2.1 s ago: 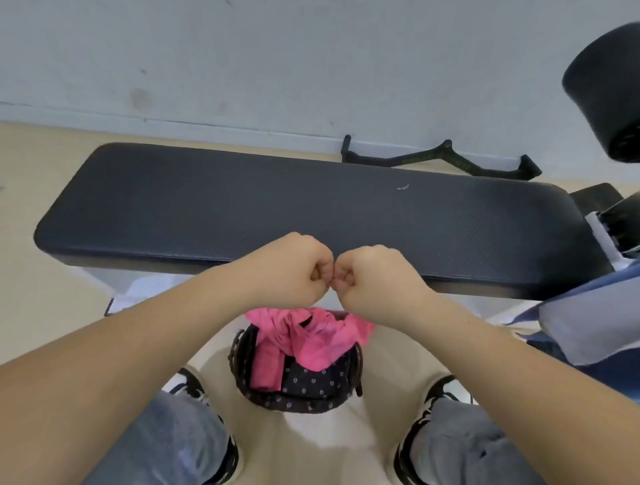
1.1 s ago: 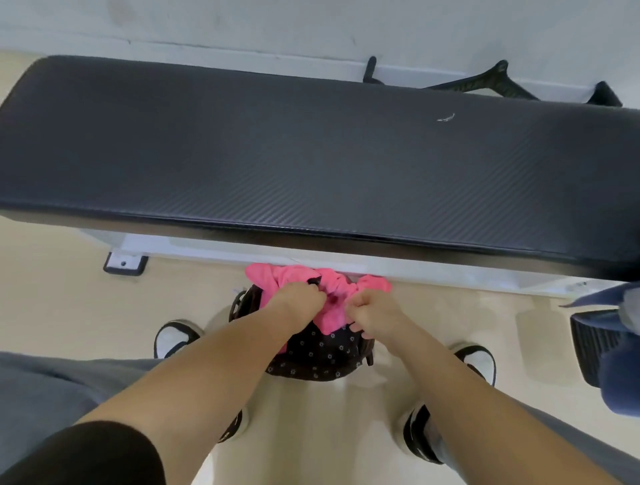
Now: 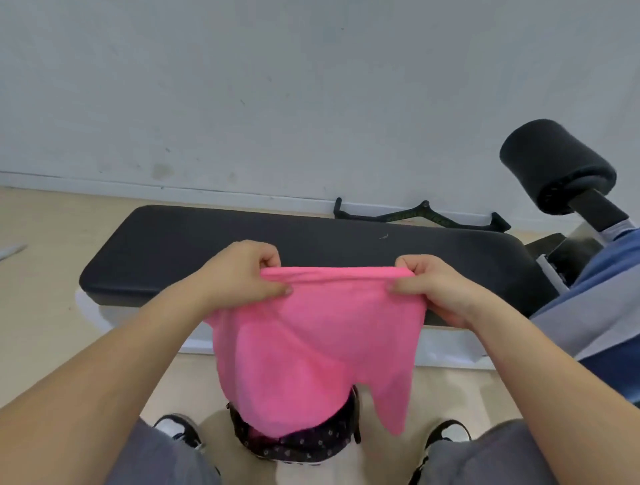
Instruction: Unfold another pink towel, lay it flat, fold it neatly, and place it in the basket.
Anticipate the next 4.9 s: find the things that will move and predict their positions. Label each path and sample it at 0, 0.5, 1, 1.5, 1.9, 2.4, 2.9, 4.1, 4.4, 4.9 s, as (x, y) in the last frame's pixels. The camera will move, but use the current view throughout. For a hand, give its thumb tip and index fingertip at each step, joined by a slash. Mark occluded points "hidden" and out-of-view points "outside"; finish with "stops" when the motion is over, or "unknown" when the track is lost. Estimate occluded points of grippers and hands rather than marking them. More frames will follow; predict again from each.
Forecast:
pink towel: (318, 340) (333, 288) (319, 295) (316, 312) (334, 319) (328, 307) (332, 271) (337, 267) (322, 266) (352, 263)
left hand: (285, 289)/(270, 282) (215, 229)/(224, 240) (175, 239)/(198, 238) (145, 233)/(160, 226) (170, 245)/(194, 250) (202, 238)/(211, 225) (232, 209)/(223, 197) (187, 235)/(179, 247) (177, 251)/(171, 254) (293, 224)/(307, 215)
right hand: (389, 298)/(416, 282) (427, 265)/(425, 262) (458, 296)/(449, 300) (455, 304)/(476, 295) (508, 316)/(498, 308) (458, 259)/(470, 265) (439, 221)/(446, 218) (298, 265)/(312, 239) (291, 261)/(301, 240) (344, 240)/(341, 257)

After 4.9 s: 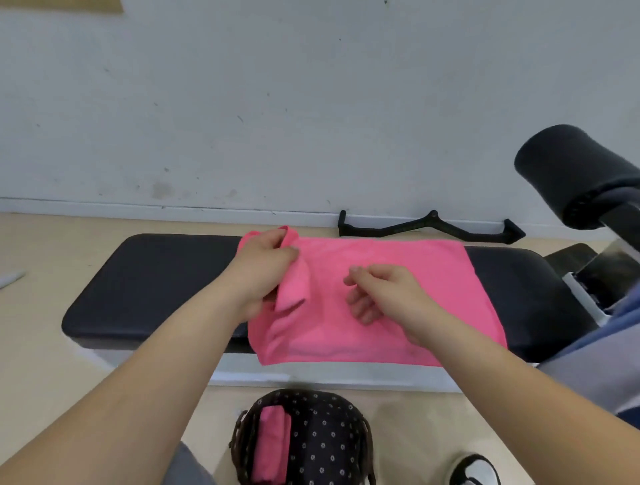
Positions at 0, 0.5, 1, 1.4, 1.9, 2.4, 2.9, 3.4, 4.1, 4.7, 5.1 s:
pink towel: (360, 300) (395, 309) (408, 309) (414, 311) (423, 313) (418, 303) (380, 281) (376, 359) (351, 337) (345, 347) (344, 340)
left hand: (292, 254)/(308, 243) (390, 279)/(385, 254) (384, 244)/(391, 246) (444, 237)/(453, 240) (460, 245)/(468, 236) (412, 216)/(424, 219) (323, 152)/(330, 159) (284, 284)/(280, 283) (265, 290)/(273, 281) (256, 295)/(265, 293) (247, 293)/(248, 290)
right hand: (350, 269)/(347, 288) (441, 314)/(435, 310) (466, 306)/(465, 319) (487, 327)/(501, 339) (503, 321)/(525, 325) (497, 308)/(504, 305) (490, 267)/(483, 284) (456, 266)/(466, 271) (427, 278)/(431, 269) (433, 286)/(435, 292) (434, 291)/(432, 291)

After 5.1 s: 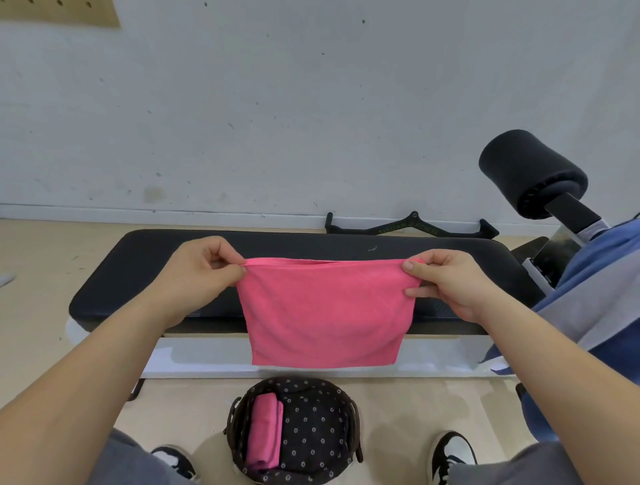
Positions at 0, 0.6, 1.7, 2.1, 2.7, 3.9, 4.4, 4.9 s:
pink towel: (327, 312) (321, 291) (324, 278) (325, 281) (326, 278) (326, 276) (328, 287) (326, 282)
left hand: (241, 272)/(242, 270) (233, 231)/(239, 238) (262, 265)/(256, 265) (263, 321)/(251, 302) (278, 371)/(295, 306) (237, 301)/(254, 313) (247, 271)/(259, 274) (259, 252)/(262, 258)
right hand: (404, 268)/(403, 270) (407, 242)/(408, 244) (378, 273)/(386, 275) (359, 365)/(352, 298) (374, 322)/(366, 297) (415, 311)/(410, 325) (417, 265)/(412, 274) (387, 249)/(387, 259)

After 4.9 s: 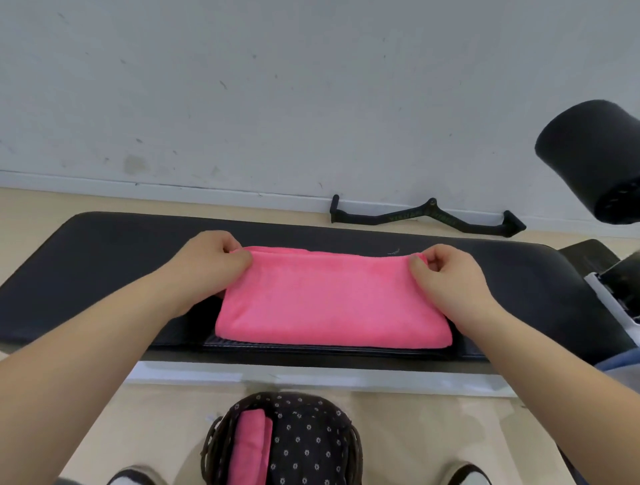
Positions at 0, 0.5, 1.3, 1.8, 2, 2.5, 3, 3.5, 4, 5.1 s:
pink towel: (332, 299) (332, 294) (318, 295) (318, 288) (315, 286) (277, 287) (325, 300) (336, 302) (320, 290) (328, 292)
left hand: (242, 253)/(246, 260) (259, 254)/(238, 235) (262, 269)/(249, 283) (261, 256)/(250, 257) (261, 265)/(263, 250) (206, 232)/(200, 242) (337, 249)/(332, 236) (333, 263)/(347, 243) (302, 273)/(287, 282) (343, 284)/(314, 259)
right hand: (415, 255)/(415, 269) (416, 254)/(423, 249) (362, 303)/(362, 262) (361, 305)/(363, 263) (358, 304)/(361, 263) (354, 290)/(354, 259) (365, 302)/(364, 281) (371, 275)/(385, 279) (340, 309)/(332, 263) (350, 286)/(331, 284)

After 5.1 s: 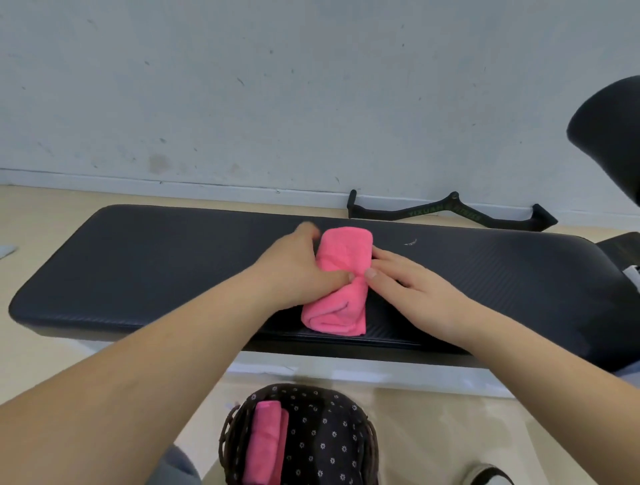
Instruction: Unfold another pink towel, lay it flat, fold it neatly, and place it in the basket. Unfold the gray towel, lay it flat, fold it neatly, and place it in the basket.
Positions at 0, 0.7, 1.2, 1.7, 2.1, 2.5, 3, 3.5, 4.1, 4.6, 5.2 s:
pink towel: (340, 280) (342, 437) (301, 469) (307, 442) (301, 434) (296, 441) (297, 443) stops
gray towel: (631, 378) (631, 378) (631, 378) (631, 378) (631, 378) (631, 378) (631, 378) (631, 378) (631, 378) outside outside
left hand: (356, 273)/(326, 248) (369, 383)/(371, 365) (323, 424)/(305, 399) (254, 433)/(257, 435) (281, 464)/(279, 417) (273, 435)/(274, 414) (281, 453)/(276, 422) (316, 424)/(321, 425) outside outside outside
right hand: (363, 275)/(344, 272) (368, 393)/(359, 396) outside/(295, 472) (313, 465)/(316, 451) (308, 455)/(305, 449) (300, 470)/(299, 458) (309, 455)/(315, 461) (329, 416)/(338, 420) outside outside outside

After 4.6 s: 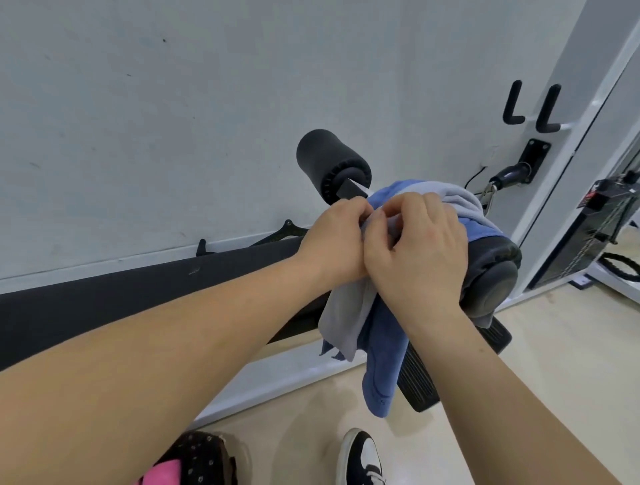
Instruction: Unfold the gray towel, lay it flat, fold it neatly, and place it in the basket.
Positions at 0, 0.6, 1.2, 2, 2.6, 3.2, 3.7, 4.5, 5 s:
gray towel: (385, 235) (300, 152) (78, 357) (94, 361) (92, 399) (72, 446) (107, 382) (105, 369) (139, 333)
left hand: (382, 233)/(372, 232) (259, 81)/(252, 81) (35, 246)/(66, 238) (27, 335)/(22, 333) (26, 396)/(60, 306) outside outside outside outside
right hand: (384, 215)/(388, 222) (367, 229)/(393, 221) (106, 267)/(112, 319) (73, 290)/(58, 320) (20, 317)/(16, 353) (121, 408)/(160, 386) (276, 308)/(261, 306) (255, 271)/(251, 252) (247, 244)/(245, 237)

